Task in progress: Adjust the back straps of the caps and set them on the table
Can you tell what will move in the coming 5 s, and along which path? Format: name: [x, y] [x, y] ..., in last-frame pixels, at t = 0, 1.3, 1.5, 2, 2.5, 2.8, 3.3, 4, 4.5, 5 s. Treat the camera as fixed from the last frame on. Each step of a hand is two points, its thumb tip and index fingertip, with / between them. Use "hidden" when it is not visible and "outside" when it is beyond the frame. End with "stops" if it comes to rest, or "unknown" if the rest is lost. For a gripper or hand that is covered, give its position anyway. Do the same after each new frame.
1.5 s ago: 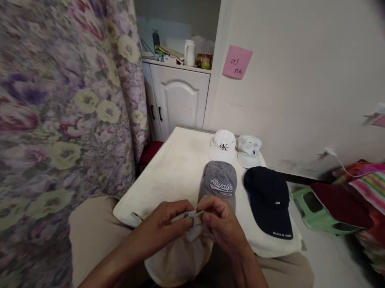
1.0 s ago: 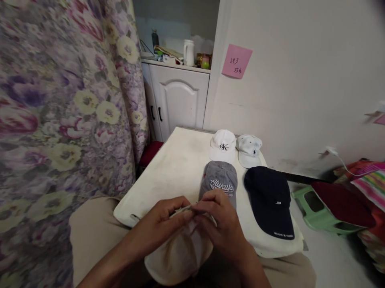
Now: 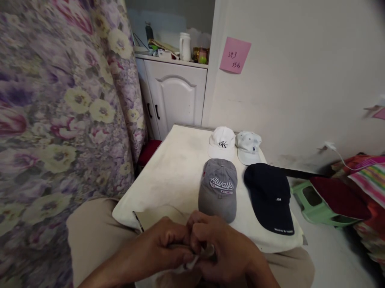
beige baseball cap: [171, 270] [180, 254] [180, 257] [181, 254] [180, 254] [180, 254] [181, 257] stops
left hand: [193, 260]/[193, 269] [194, 226]/[191, 235] [195, 227]/[191, 238] [192, 213]/[182, 234] [194, 215]/[182, 234] [191, 213]/[178, 234] [196, 225]/[188, 238] [196, 231]/[189, 239] [197, 230]/[190, 238] [198, 233]/[196, 244]
right hand: [200, 272]/[198, 258] [205, 231]/[196, 209] [202, 233]/[194, 218] [195, 224]/[195, 216] [192, 229]/[197, 218] [197, 229]/[196, 216] [198, 236]/[193, 215] [206, 227]/[199, 223] [206, 225]/[197, 220] [202, 233]/[198, 226]

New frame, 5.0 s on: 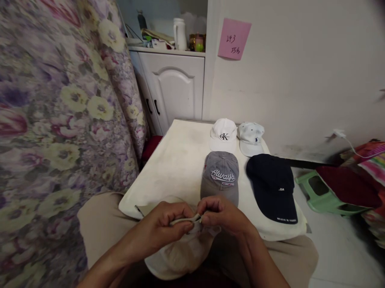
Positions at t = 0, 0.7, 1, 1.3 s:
left hand: [195, 224]/[194, 234] [195, 226]/[194, 230] [197, 219]/[194, 229] [193, 215]/[191, 229]

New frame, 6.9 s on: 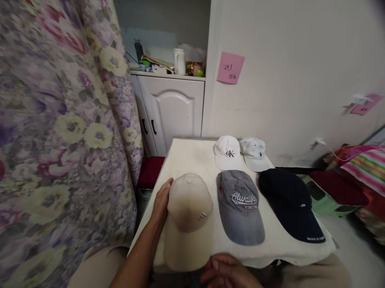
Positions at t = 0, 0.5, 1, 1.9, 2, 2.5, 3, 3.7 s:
beige baseball cap: [189, 219] [190, 217] [194, 174] [195, 165] [195, 166] stops
left hand: [172, 185]/[174, 180] [166, 184]/[170, 180] [160, 184]/[165, 181] [175, 187]/[176, 186] [176, 188]/[177, 187] [179, 189]/[177, 187] [179, 189]/[178, 188] [181, 192]/[182, 190]
right hand: [214, 264]/[207, 272] [206, 251]/[198, 250] [202, 204]/[203, 201] [199, 181]/[201, 182] [200, 182]/[201, 183] [201, 185]/[201, 185] [200, 189]/[194, 188] [198, 189]/[193, 192]

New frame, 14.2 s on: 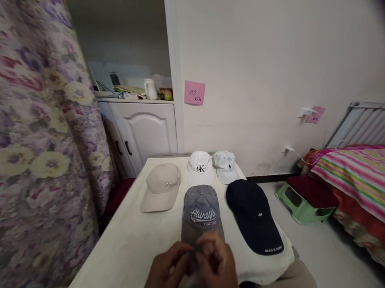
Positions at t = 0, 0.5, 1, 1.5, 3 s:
right hand: [196, 256]/[194, 242] [221, 210]/[235, 179] [222, 206]/[234, 175] [218, 205]/[226, 180] [159, 217]/[162, 217]

